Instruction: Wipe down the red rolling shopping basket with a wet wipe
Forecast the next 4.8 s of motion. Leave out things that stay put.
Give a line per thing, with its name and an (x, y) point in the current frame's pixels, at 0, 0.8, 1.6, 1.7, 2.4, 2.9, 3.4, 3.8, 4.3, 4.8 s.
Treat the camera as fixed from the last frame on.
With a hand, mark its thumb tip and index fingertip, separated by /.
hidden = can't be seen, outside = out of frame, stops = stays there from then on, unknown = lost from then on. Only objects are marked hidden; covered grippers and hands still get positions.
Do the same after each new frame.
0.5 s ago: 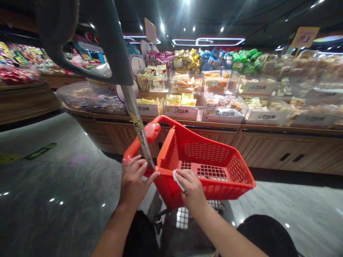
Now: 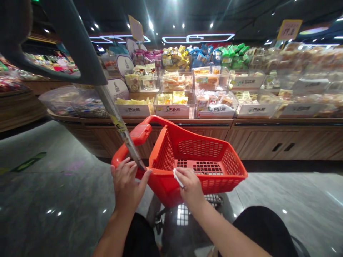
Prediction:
red rolling shopping basket: (186, 161) (187, 161) (184, 158) (183, 159) (185, 159) (183, 160) (182, 161) (182, 161) (182, 161) (179, 160)
white wet wipe: (177, 178) (168, 177) (178, 178) (193, 176) (206, 176) (195, 176) (211, 178) (214, 182) (198, 174) (198, 175)
left hand: (148, 170)/(144, 168) (146, 171)/(144, 168) (147, 170)/(143, 168) (147, 170)/(143, 168) (171, 177)/(176, 169) (175, 172)/(174, 172) (173, 173)/(172, 172) stops
right hand: (182, 180)/(171, 171) (167, 179)/(157, 176) (182, 180)/(173, 175) (194, 179)/(186, 175) (210, 178)/(203, 176) (200, 180)/(192, 173) (211, 177)/(207, 174) (215, 173)/(210, 170) (202, 178)/(197, 172) (203, 180)/(196, 172)

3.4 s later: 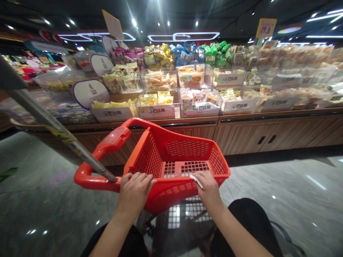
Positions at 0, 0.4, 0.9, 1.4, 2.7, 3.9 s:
red rolling shopping basket: (168, 164) (167, 165) (166, 164) (164, 164) (162, 167) (155, 172)
white wet wipe: (195, 180) (199, 183) (182, 177) (183, 178) (212, 184) (216, 199)
left hand: (154, 180)/(154, 179) (154, 180)/(153, 179) (154, 180)/(153, 178) (154, 180)/(152, 179) (140, 184)/(140, 181) (196, 195)/(195, 195)
right hand: (195, 179)/(191, 176) (200, 174)/(196, 171) (187, 180)/(181, 175) (188, 183)/(180, 176) (214, 187)/(207, 180) (220, 205)/(213, 196)

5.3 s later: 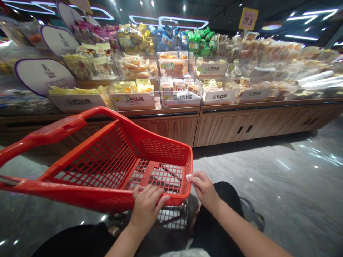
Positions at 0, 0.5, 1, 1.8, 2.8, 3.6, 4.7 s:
red rolling shopping basket: (129, 164) (131, 166) (134, 167) (136, 175) (131, 177) (131, 178) (132, 173)
white wet wipe: (189, 178) (192, 187) (191, 200) (194, 189) (190, 190) (192, 191) (185, 203)
left hand: (166, 194)/(165, 194) (167, 200)/(165, 199) (165, 207)/(165, 205) (163, 222)/(154, 223) (147, 222)/(141, 227) (171, 234)/(168, 240) (171, 238)/(168, 243)
right hand: (194, 185)/(186, 180) (195, 191)/(187, 185) (196, 202)/(187, 196) (200, 197)/(191, 192) (196, 196)/(187, 191) (197, 198)/(188, 192) (192, 210)/(181, 202)

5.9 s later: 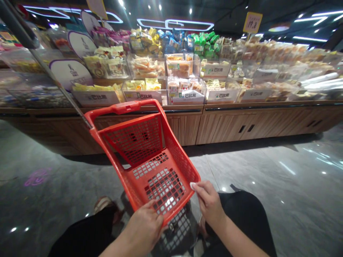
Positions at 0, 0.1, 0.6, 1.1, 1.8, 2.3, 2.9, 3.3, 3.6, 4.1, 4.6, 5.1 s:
red rolling shopping basket: (147, 163) (147, 162) (146, 165) (147, 167) (150, 164) (153, 160) (153, 163) (153, 163) (154, 162) stops
white wet wipe: (193, 186) (185, 197) (182, 203) (188, 207) (188, 196) (183, 198) (181, 209) (182, 207) (180, 186) (178, 193) (166, 209) (168, 210)
left hand: (165, 222)/(160, 228) (164, 222)/(160, 227) (157, 231)/(153, 237) (154, 241)/(149, 246) (152, 228)/(161, 218) (172, 205)/(166, 212) (166, 216)/(163, 220) (160, 220)/(158, 223) (157, 223)/(152, 225) (150, 222)/(147, 220) (163, 224)/(159, 209) (166, 218)/(163, 224)
right hand: (197, 195)/(188, 188) (192, 204)/(181, 197) (191, 210)/(179, 202) (195, 217)/(185, 207) (193, 203)/(186, 197) (188, 204)/(180, 198) (189, 214)/(178, 208) (189, 211)/(179, 206) (187, 190)/(178, 187) (185, 199)/(175, 194) (175, 224)/(162, 215) (177, 216)/(164, 207)

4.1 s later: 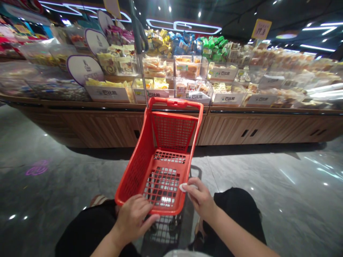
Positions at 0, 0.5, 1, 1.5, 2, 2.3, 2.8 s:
red rolling shopping basket: (165, 158) (165, 157) (164, 157) (159, 161) (156, 164) (159, 166) (165, 161)
white wet wipe: (183, 188) (172, 201) (174, 202) (167, 192) (170, 186) (187, 161) (170, 180)
left hand: (156, 213)/(153, 211) (169, 216)/(165, 201) (172, 210)/(168, 216) (158, 219)/(154, 220) (152, 226)/(148, 229) (145, 233)/(142, 237) (156, 203)/(154, 197)
right hand: (190, 194)/(181, 188) (180, 216)/(168, 206) (182, 209)/(170, 199) (177, 195)/(166, 187) (177, 192)/(166, 186) (189, 169)/(182, 164) (175, 188)/(166, 182)

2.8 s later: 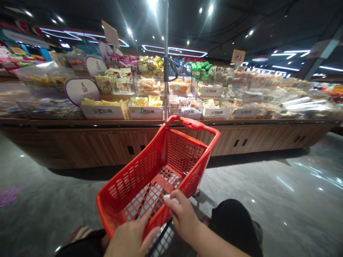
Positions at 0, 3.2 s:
white wet wipe: (167, 198) (208, 158)
left hand: (152, 227)/(149, 219) (141, 199)/(139, 188)
right hand: (171, 207)/(162, 201) (212, 163)/(205, 156)

